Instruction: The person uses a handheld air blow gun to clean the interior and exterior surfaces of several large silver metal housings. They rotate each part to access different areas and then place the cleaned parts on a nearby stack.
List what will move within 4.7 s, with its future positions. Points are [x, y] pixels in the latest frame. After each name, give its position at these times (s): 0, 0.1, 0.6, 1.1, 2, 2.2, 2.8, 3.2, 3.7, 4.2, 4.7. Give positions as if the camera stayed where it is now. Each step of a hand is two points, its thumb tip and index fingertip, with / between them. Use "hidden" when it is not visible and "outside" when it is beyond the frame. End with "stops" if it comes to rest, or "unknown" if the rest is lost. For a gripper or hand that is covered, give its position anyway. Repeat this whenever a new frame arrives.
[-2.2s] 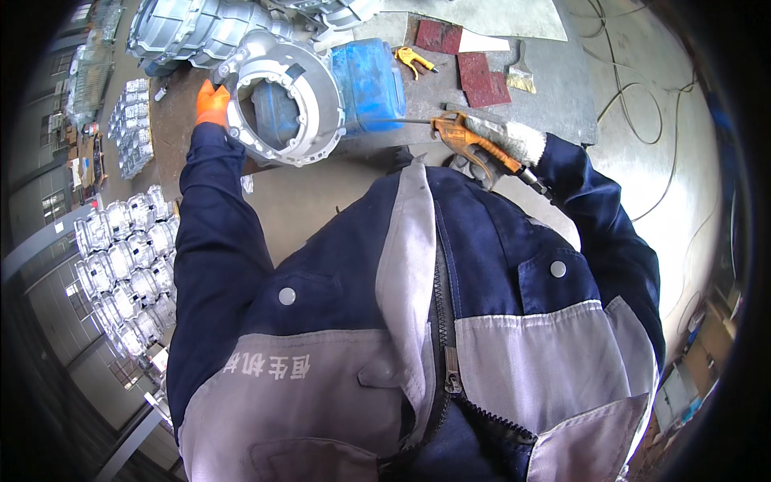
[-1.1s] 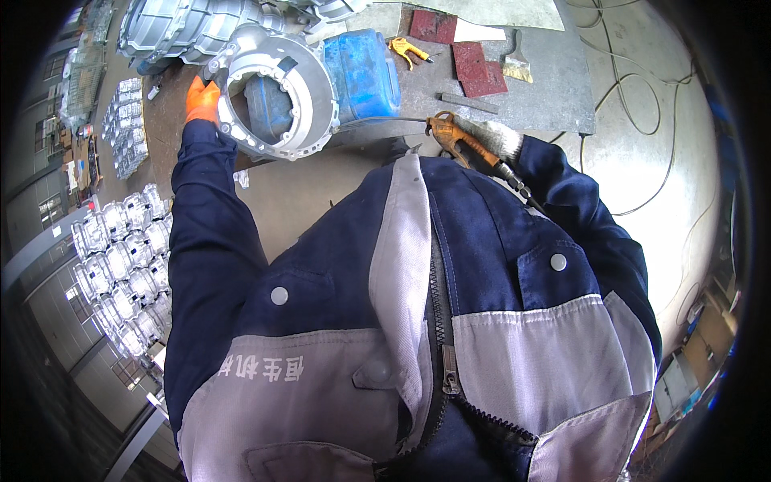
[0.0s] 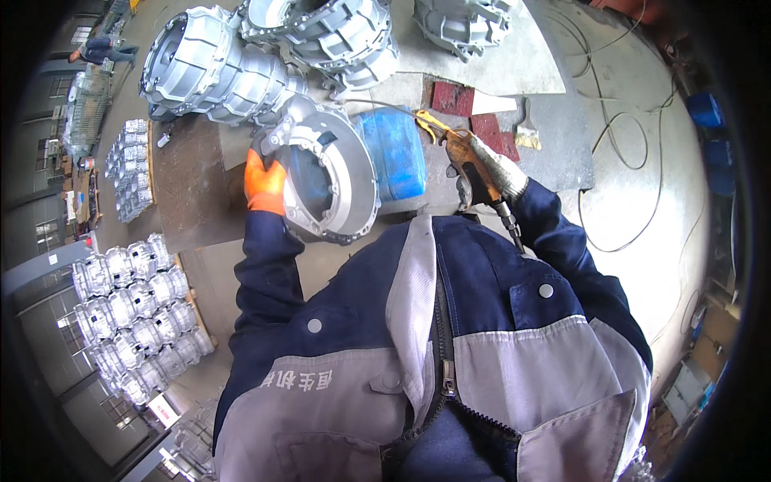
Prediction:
orange air blow gun with long nozzle: [470, 163] [467, 152] [506, 199] [507, 235] [489, 228] stops
left hand: [284, 151]/[270, 133] [286, 151]/[263, 136] [296, 153]/[277, 141] [271, 159]/[255, 145] [271, 155]/[247, 139] [275, 155]/[251, 136] [275, 155]/[250, 137] [274, 155]/[250, 139] [273, 155]/[249, 140] [276, 158]/[256, 142] [278, 160]/[258, 137]
right hand: [472, 141]/[451, 145] [477, 126]/[449, 128] [519, 179]/[494, 196] [508, 216]/[495, 231] [488, 208]/[478, 223] [489, 206]/[477, 221] [494, 208]/[479, 220] [496, 210]/[479, 220] [494, 206]/[477, 219] [493, 219]/[481, 231] [494, 213]/[479, 226]

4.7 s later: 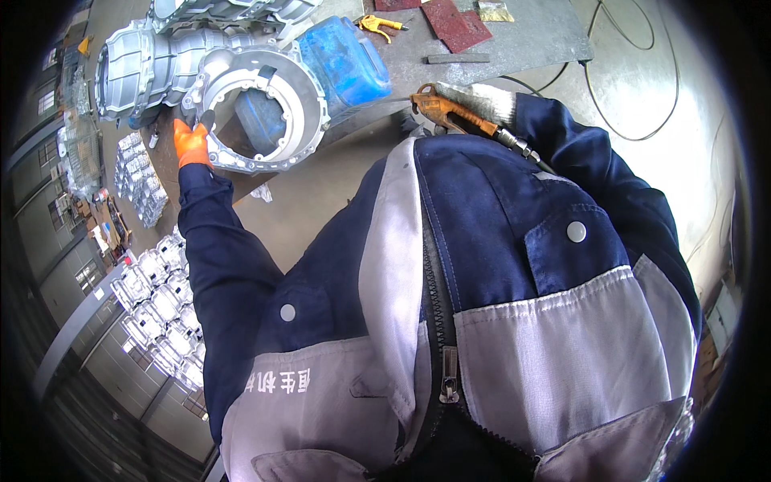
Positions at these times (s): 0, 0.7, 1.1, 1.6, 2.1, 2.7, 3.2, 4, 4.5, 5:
orange air blow gun with long nozzle: [445, 110] [439, 113] [440, 114] [440, 115] [442, 103] [429, 96] [429, 93] [436, 91] [428, 93] [433, 77]
right hand: [440, 84]/[430, 105] [432, 88]/[426, 112] [436, 93]/[432, 112] [434, 88]/[425, 109] [435, 78]/[423, 96] [428, 68]/[417, 86] [426, 63]/[416, 83] [436, 64]/[423, 82] [428, 67]/[417, 87] [434, 54]/[419, 72]

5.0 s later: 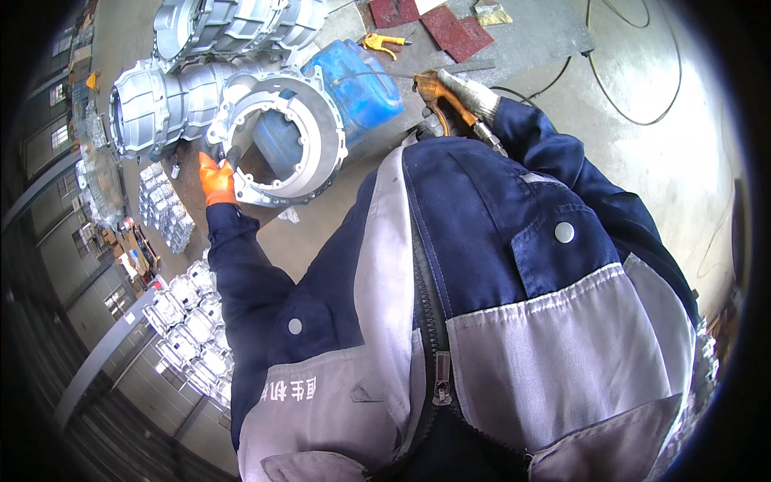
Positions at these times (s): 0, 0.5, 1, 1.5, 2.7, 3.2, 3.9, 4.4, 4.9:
orange air blow gun with long nozzle: [440, 95] [423, 82] [423, 82] [426, 81] [412, 106] [431, 58] [425, 81] [431, 80] [425, 86]
right hand: [438, 72]/[425, 91] [422, 59]/[411, 75] [422, 58]/[410, 76] [423, 58]/[412, 76] [386, 80]/[394, 102] [425, 37]/[406, 64] [424, 56]/[411, 74] [432, 59]/[415, 74] [424, 64]/[409, 83]

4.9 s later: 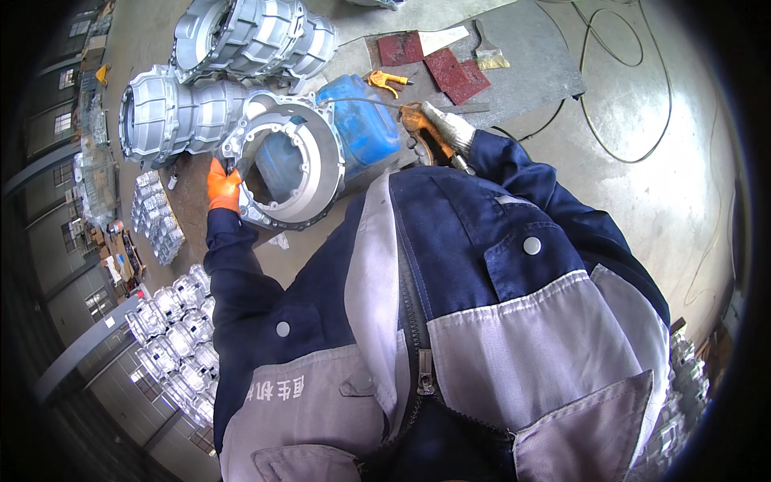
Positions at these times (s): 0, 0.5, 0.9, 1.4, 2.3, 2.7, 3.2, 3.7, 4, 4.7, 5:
orange air blow gun with long nozzle: [423, 127] [418, 120] [425, 126] [422, 124] [423, 125] [422, 121] [428, 143] [426, 145] [424, 144] [398, 132] [453, 163]
left hand: [240, 165]/[230, 147] [244, 163]/[231, 146] [244, 164]/[231, 144] [245, 164]/[231, 146] [244, 164]/[230, 145] [243, 168]/[230, 149] [236, 164]/[225, 152] [235, 165]/[225, 153] [235, 164]/[225, 153] [232, 164]/[223, 161] [234, 162]/[224, 161]
right hand: [424, 106]/[409, 123] [420, 93]/[405, 111] [427, 100]/[413, 121] [423, 99]/[409, 121] [424, 100]/[413, 126] [425, 97]/[411, 118] [427, 118]/[419, 139] [423, 120]/[415, 139] [419, 119]/[412, 138] [397, 107]/[390, 134] [444, 136]/[443, 163]

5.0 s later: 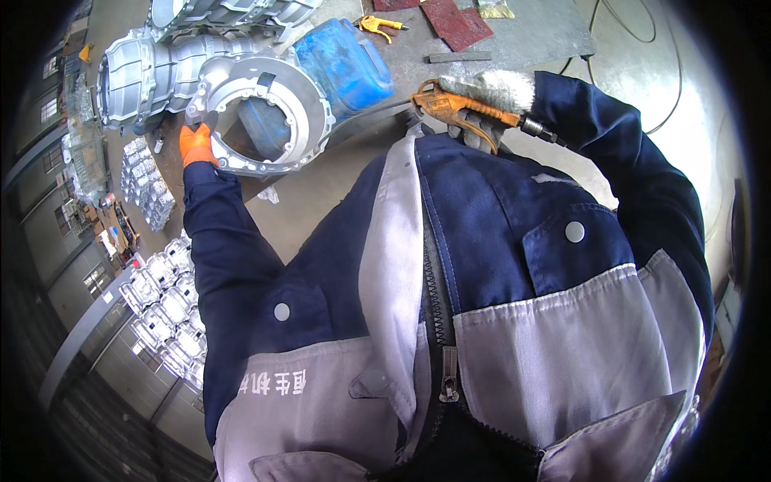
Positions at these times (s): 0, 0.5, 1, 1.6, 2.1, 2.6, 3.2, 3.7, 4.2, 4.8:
orange air blow gun with long nozzle: [452, 106] [447, 111] [441, 111] [440, 100] [428, 90] [425, 87] [407, 55] [394, 33] [391, 34] [396, 43]
right hand: [442, 75]/[441, 106] [445, 94]/[437, 105] [438, 93]/[434, 109] [434, 76]/[425, 98] [422, 66]/[409, 86] [417, 64]/[409, 83] [403, 33]/[397, 51] [392, 14]/[386, 41] [382, 10]/[387, 48] [388, 21]/[396, 60]

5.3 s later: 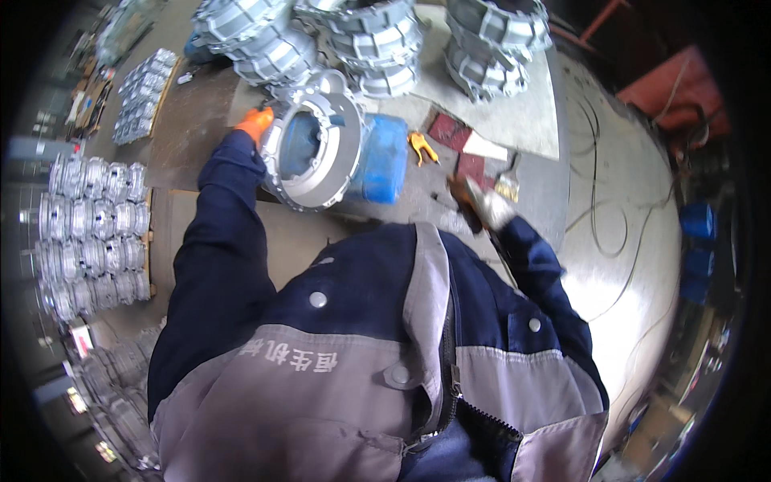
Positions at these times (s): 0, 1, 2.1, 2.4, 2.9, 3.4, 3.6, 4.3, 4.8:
orange air blow gun with long nozzle: [465, 198] [491, 203] [294, 167] [282, 157] [316, 178] [400, 243] [431, 267] [478, 289] [482, 235]
silver metal housing: [312, 142] [270, 235] [203, 149] [208, 146] [198, 137] stops
silver metal housing: [355, 10] [355, 10] [355, 10] [355, 10] [355, 10] [355, 10] [355, 10] outside [342, 39]
left hand: [272, 110]/[261, 111] [242, 235]/[236, 230] [202, 153]/[198, 154] [213, 149]/[212, 151] [214, 135]/[207, 130] [295, 115]/[302, 115] [322, 91]/[330, 93] [415, 13]/[403, 1] [346, 87]/[345, 78]
right hand: [468, 181]/[460, 206] [503, 178]/[474, 190] [294, 146]/[301, 167] [287, 133]/[290, 161] [328, 162]/[313, 176] [415, 233]/[397, 226] [447, 256]/[425, 241] [504, 293]/[478, 269] [505, 234]/[482, 219]

